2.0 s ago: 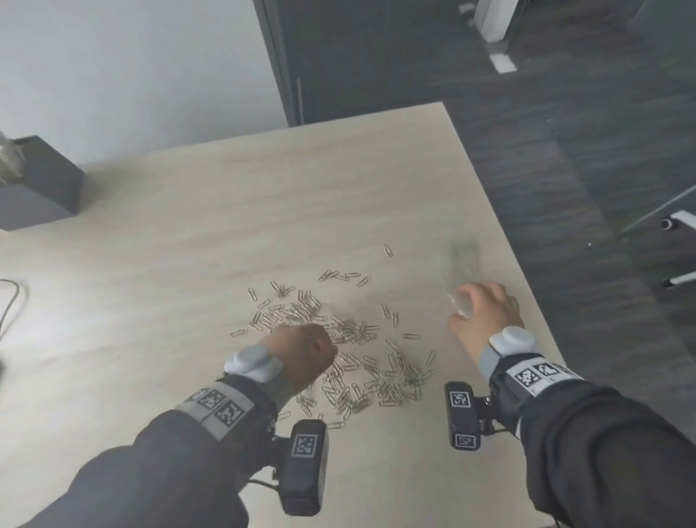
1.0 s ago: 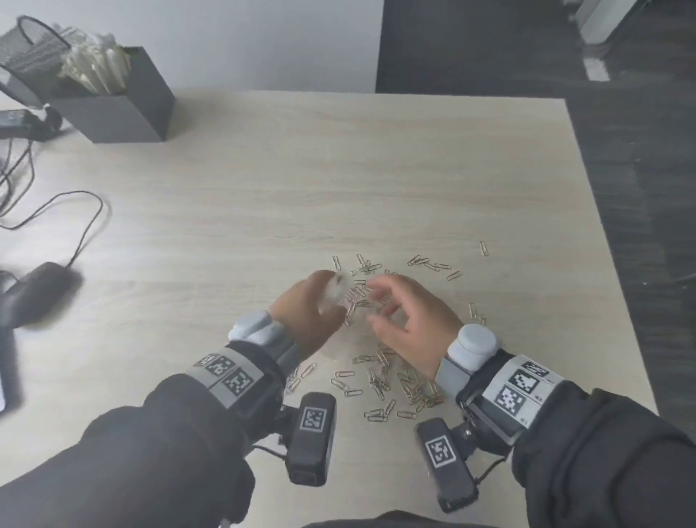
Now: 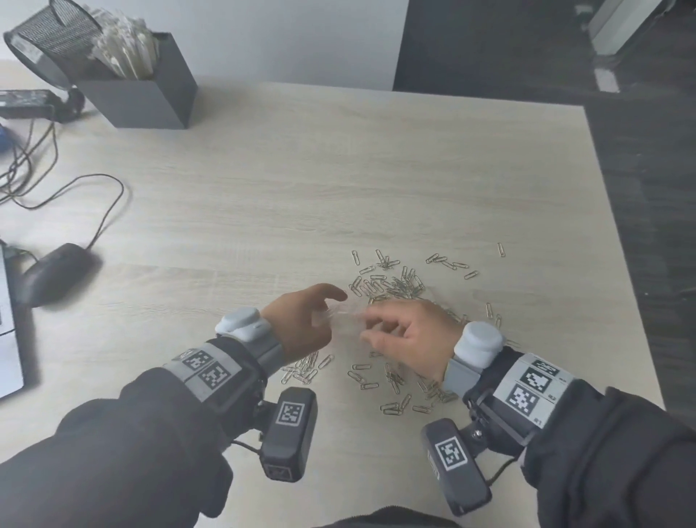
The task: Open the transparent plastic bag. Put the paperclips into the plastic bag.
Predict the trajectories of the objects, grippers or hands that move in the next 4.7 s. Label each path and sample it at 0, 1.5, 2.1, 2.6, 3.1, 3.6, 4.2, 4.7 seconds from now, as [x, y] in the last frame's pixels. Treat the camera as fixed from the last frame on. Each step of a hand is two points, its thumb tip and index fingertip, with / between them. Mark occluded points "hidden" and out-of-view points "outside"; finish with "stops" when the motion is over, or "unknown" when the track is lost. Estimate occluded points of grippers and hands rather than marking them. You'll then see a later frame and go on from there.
transparent plastic bag: [332, 318] [324, 309] [272, 300] [279, 290] [283, 289] [292, 294] [305, 300] [338, 305]
pile of metal paperclips: [402, 348] [402, 348] [402, 348] [390, 313] [393, 313] [382, 304] [382, 308] [385, 318]
left hand: [324, 323]/[343, 295] [340, 323]/[338, 291] [286, 310]/[281, 277] [291, 302]/[288, 270] [296, 299]/[291, 268] [301, 303]/[297, 273] [314, 311]/[311, 278] [346, 319]/[342, 280]
right hand: [364, 332]/[351, 313] [331, 315]/[325, 317] [424, 284]/[456, 251] [418, 259]/[450, 230] [423, 254]/[456, 226] [373, 280]/[399, 231] [383, 286]/[379, 280] [381, 298]/[375, 297]

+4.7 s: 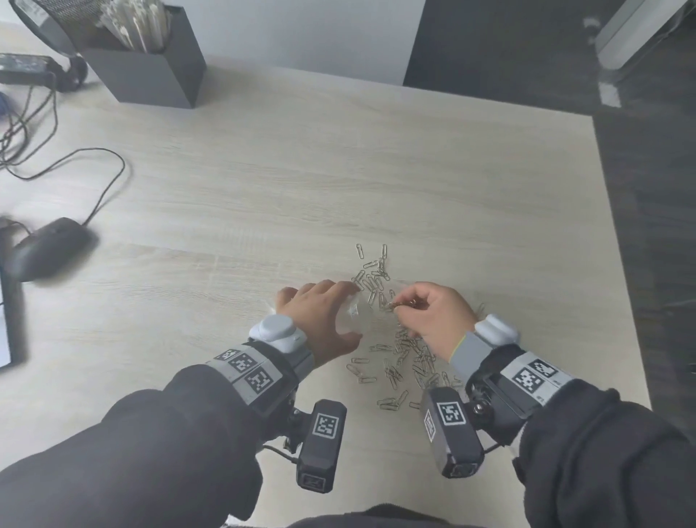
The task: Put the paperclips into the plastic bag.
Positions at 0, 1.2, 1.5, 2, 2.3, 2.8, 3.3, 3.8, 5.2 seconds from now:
transparent plastic bag: [352, 314] [349, 327] [364, 333] [384, 350] [392, 353] [369, 341] [361, 348] [364, 351] [319, 328]
pile of metal paperclips: [400, 330] [428, 345] [429, 343] [431, 345] [422, 338] [428, 344] [410, 337] [407, 337] [389, 315]
left hand: [360, 329]/[357, 286] [363, 340]/[358, 303] [376, 348]/[373, 311] [395, 366]/[393, 328] [406, 373]/[402, 328] [384, 360]/[378, 324] [374, 366]/[371, 328] [375, 368]/[372, 331] [329, 345]/[332, 309]
right hand: [398, 309]/[392, 308] [489, 392]/[517, 349] [475, 384]/[485, 355] [467, 364]/[461, 359] [416, 347]/[417, 344] [479, 334]/[493, 315] [418, 396]/[419, 321] [436, 351]/[431, 343] [398, 305]/[419, 276]

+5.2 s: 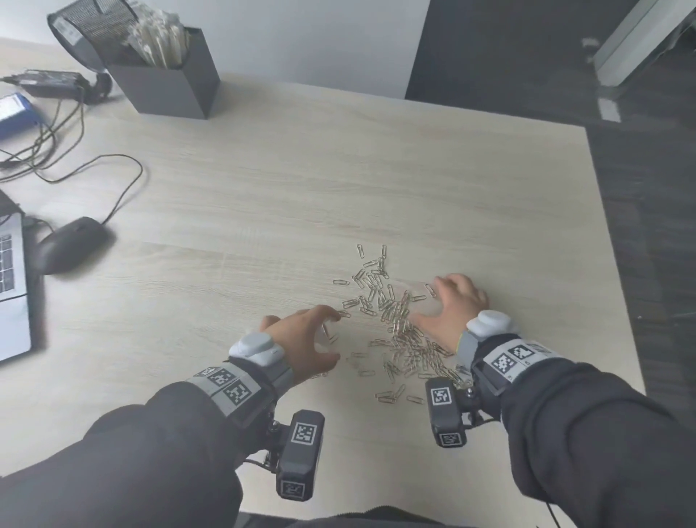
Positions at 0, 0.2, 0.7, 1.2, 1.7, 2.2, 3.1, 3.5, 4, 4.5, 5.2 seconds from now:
transparent plastic bag: [327, 336] [334, 335] [363, 335] [388, 328] [391, 324] [390, 321] [392, 324] stops
pile of metal paperclips: [400, 324] [402, 318] [415, 332] [414, 319] [403, 299] [449, 339] [449, 339] [449, 339] [450, 340] [438, 338] [412, 302]
left hand: [338, 354]/[341, 318] [343, 354]/[345, 320] [374, 354]/[373, 319] [396, 348]/[397, 312] [400, 336]/[400, 308] [401, 337]/[401, 306] [402, 338]/[403, 308] [400, 336]/[401, 306] [401, 336]/[402, 307] [401, 336]/[403, 308] [403, 342]/[400, 323]
right hand: [409, 314]/[431, 285] [390, 343]/[405, 286] [430, 336]/[425, 328] [418, 325]/[419, 320] [411, 318]/[403, 312] [500, 380]/[504, 327] [519, 347]/[509, 339] [472, 339]/[477, 316] [452, 368]/[446, 317] [460, 336]/[452, 336] [403, 327]/[399, 322]

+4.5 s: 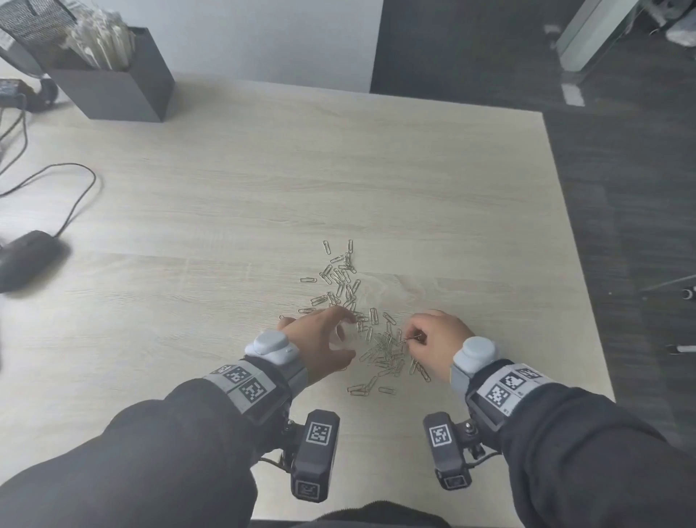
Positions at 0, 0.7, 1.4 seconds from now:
pile of metal paperclips: [389, 345] [350, 314] [387, 344]
left hand: [352, 346]/[354, 316] [353, 352]/[350, 333] [347, 355]/[349, 321]
right hand: [414, 340]/[407, 341] [347, 339]/[343, 334] [389, 379]/[400, 319]

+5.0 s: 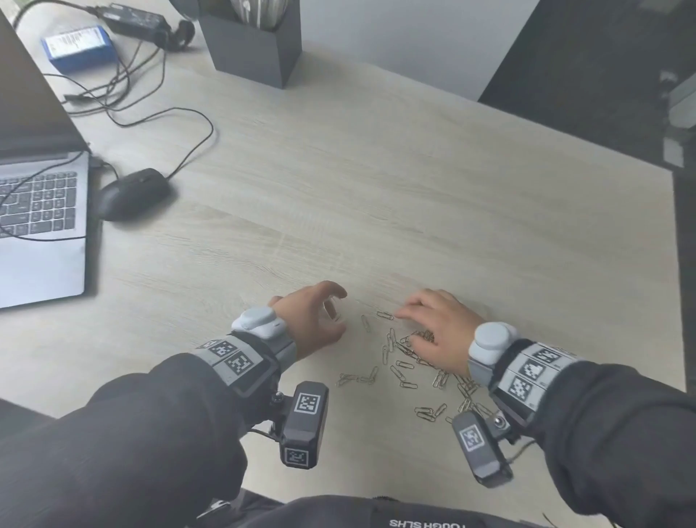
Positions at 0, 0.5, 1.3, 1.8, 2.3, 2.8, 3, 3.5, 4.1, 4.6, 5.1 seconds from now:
transparent plastic bag: [333, 310] [330, 320] [338, 330] [365, 338] [395, 345] [419, 352] [424, 349] [414, 345] [416, 347] [420, 356] [404, 345]
pile of metal paperclips: [413, 352] [414, 374] [439, 392] [446, 363] [466, 383] [450, 365] [459, 391] [475, 375] [466, 372] [452, 389] [459, 389]
left hand: [346, 323]/[347, 297] [341, 334]/[342, 306] [353, 344]/[353, 313] [376, 353]/[379, 323] [406, 362]/[410, 330] [432, 365]/[436, 346] [433, 368]/[438, 336] [424, 362]/[429, 329] [423, 365]/[430, 333] [430, 378]/[432, 350] [413, 368]/[419, 329]
right hand: [413, 336]/[395, 314] [414, 365]/[399, 357] [425, 373]/[418, 379] [433, 382]/[435, 333] [472, 366]/[468, 366] [439, 356]/[430, 353] [454, 351]/[441, 349] [469, 401]/[478, 347] [483, 371]/[477, 366] [435, 351]/[433, 347] [462, 352]/[436, 338]

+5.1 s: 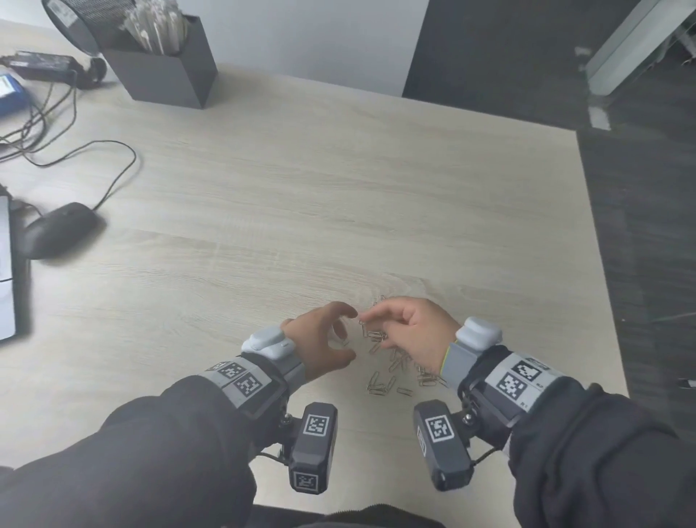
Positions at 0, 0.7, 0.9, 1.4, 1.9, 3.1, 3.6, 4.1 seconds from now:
transparent plastic bag: [341, 332] [325, 333] [326, 333] [329, 334] [339, 335] [377, 345] stops
pile of metal paperclips: [390, 361] [383, 360] [388, 370] [406, 346] [420, 349] [406, 359] [434, 366] [434, 366]
left hand: [352, 352]/[355, 314] [338, 349]/[339, 314] [338, 349]/[340, 315] [342, 351]/[344, 319] [351, 352]/[353, 319] [386, 363]/[391, 330] [384, 360]/[387, 319] [387, 361]/[392, 325]
right hand: [391, 327]/[362, 318] [391, 352]/[367, 339] [400, 368]/[381, 356] [394, 383]/[384, 379] [409, 374]/[414, 313] [395, 341]/[390, 339] [424, 325]/[416, 324] [435, 383]/[434, 355]

